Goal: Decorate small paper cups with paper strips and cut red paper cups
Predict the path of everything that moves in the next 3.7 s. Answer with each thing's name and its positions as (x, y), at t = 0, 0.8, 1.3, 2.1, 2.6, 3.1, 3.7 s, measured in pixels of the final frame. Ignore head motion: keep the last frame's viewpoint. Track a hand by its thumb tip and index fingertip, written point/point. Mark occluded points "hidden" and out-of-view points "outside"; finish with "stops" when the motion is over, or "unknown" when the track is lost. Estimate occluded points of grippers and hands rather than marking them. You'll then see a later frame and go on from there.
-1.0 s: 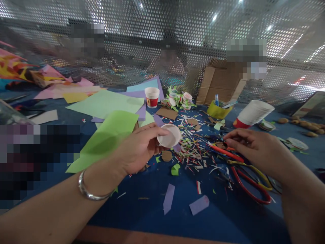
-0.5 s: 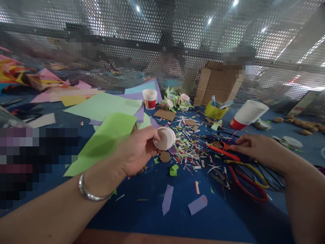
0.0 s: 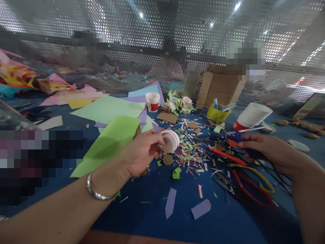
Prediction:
small white cup base with purple strips: (169, 141) (175, 145) (174, 145) (174, 144) (174, 145) (173, 144) (173, 150)
left hand: (167, 142)/(164, 137) (172, 145)/(169, 137) (173, 146)/(170, 138) (173, 144)/(170, 138) (173, 144)/(170, 137) (173, 145)/(171, 138) (172, 150)/(171, 145)
right hand: (235, 145)/(237, 144) (229, 150)/(233, 158) (219, 159)/(228, 172) (220, 156)/(223, 171) (221, 156)/(222, 169) (222, 156)/(224, 170) (223, 157)/(220, 168)

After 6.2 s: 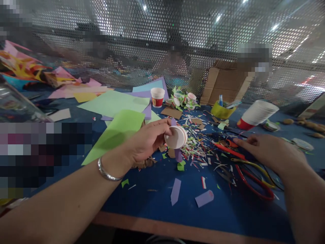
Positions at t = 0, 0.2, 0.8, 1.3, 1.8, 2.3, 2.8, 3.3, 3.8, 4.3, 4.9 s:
small white cup base with purple strips: (176, 137) (176, 138) (177, 139) (177, 145) (180, 153) (181, 156) (182, 156) (183, 156) (176, 139) (169, 127) (180, 129)
blue hot glue gun: (239, 140) (243, 146) stops
tall stack of red and white paper cups: hidden (286, 157) (294, 161) stops
small green paper piece: hidden hidden hidden hidden hidden hidden hidden hidden (188, 132) (179, 120) hidden
left hand: (173, 134)/(172, 130) (173, 134)/(171, 131) (175, 134)/(171, 133) (175, 140)/(175, 137) (179, 150)/(182, 147) (181, 153)/(184, 149) (183, 153)/(185, 151) (183, 153)/(185, 150) (175, 133)/(173, 130) (169, 120)/(169, 118) (181, 121)/(176, 121)
right hand: (232, 140)/(246, 148) (208, 145)/(207, 147) (186, 163)/(183, 166) (197, 145)/(199, 147) (193, 151)/(195, 152) (190, 157)/(195, 154) (190, 156)/(193, 152) (191, 151)/(194, 153) (201, 138)/(199, 140) (194, 147)/(192, 146) (192, 158)/(189, 159)

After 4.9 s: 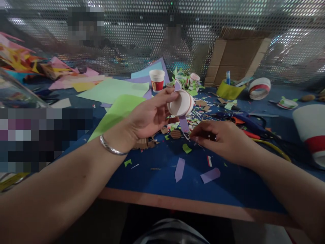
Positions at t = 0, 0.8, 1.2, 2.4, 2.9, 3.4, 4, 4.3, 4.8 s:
small white cup base with purple strips: (181, 104) (183, 108) (183, 106) (180, 115) (184, 123) (185, 123) (185, 125) stops
small green paper piece: hidden hidden hidden (185, 102) (190, 109) stops
small green paper piece: (187, 148) (186, 148) (185, 145) (199, 116) (198, 119) (198, 120) (199, 122) (199, 122) (202, 120)
left hand: (181, 93)/(176, 96) (183, 97)/(181, 99) (181, 96)/(180, 99) (182, 118)/(178, 106) (187, 127)/(182, 115) (186, 128)/(182, 116) (188, 130)/(183, 118) stops
right hand: (195, 138)/(192, 139) (187, 145)/(186, 148) (188, 142)/(190, 147) (200, 120)/(202, 125) (198, 123)/(200, 126) (197, 124)/(198, 127) (193, 126)/(194, 129) (194, 127)/(196, 132) (197, 124)/(198, 131)

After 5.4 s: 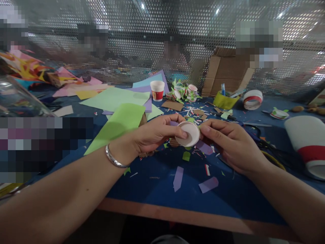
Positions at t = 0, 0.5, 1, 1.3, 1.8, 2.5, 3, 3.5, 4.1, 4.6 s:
small white cup base with purple strips: (188, 134) (184, 118) (185, 121) (185, 121) (184, 119) (185, 122) (186, 123) (184, 118) (192, 126) (186, 116)
small green paper piece: (190, 120) (177, 129) (178, 132) (180, 134) (181, 131) (178, 110) (178, 111) (181, 112) (184, 112) hidden
small green paper piece: (193, 130) (189, 130) (191, 131) (193, 131) (193, 127) (190, 110) (190, 109) (193, 110) (197, 112) hidden
left hand: (191, 136)/(184, 128) (186, 119)/(185, 114) (190, 121)/(186, 118) (188, 121)/(183, 116) (185, 117)/(179, 112) (188, 124)/(173, 110) (191, 125)/(180, 119) (187, 118)/(183, 115) (195, 125)/(184, 120) (188, 118)/(181, 116)
right hand: (199, 127)/(199, 139) (197, 128)/(196, 134) (193, 131)/(193, 136) (192, 132)/(194, 137) (196, 128)/(198, 128) (206, 125)/(208, 127) (211, 120)/(210, 119) (208, 124)/(208, 121) (209, 120)/(208, 127) (205, 123)/(205, 131)

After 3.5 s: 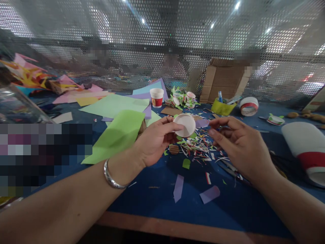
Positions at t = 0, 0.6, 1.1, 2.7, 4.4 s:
small white cup base with purple strips: (184, 125) (192, 132) (185, 123) (190, 97) (190, 97)
tall stack of red and white paper cups: (305, 152) (305, 152) (305, 152) (305, 152) (308, 130)
left hand: (186, 126)/(183, 122) (195, 132)/(184, 127) (188, 126)/(181, 123) (202, 117)/(199, 108) (232, 164)/(220, 148)
right hand: (207, 131)/(208, 128) (208, 127)/(208, 134) (205, 130)/(205, 138) (200, 152)/(200, 160) (322, 154)/(315, 138)

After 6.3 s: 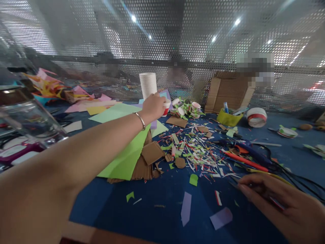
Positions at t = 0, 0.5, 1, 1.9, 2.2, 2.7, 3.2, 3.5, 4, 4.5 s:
red paper cup with gold emblem: (167, 106) (168, 105) (171, 94) (203, 143) (198, 157) (192, 137) (177, 121) (176, 117) (161, 109) (165, 109)
red-handled scissors: (256, 192) (260, 194) (265, 197) (268, 201) (268, 201) (268, 201) (268, 201) (268, 201) (268, 201) (270, 199)
left hand: (164, 106)/(165, 103) (166, 105)/(167, 104) (167, 97)/(171, 96) (214, 139)/(197, 122) (208, 143)/(198, 130) (199, 131)/(198, 135) (179, 116)/(178, 119) (175, 111)/(176, 116) (154, 102)/(164, 110) (158, 101)/(165, 109)
right hand: (238, 191)/(240, 183) (241, 190)/(240, 186) (245, 191)/(244, 187) (212, 160)/(216, 135) (208, 156)/(214, 143) (224, 148)/(227, 132) (260, 173)/(265, 176) (264, 174)/(267, 173) (272, 162)/(269, 162) (272, 183)/(273, 184)

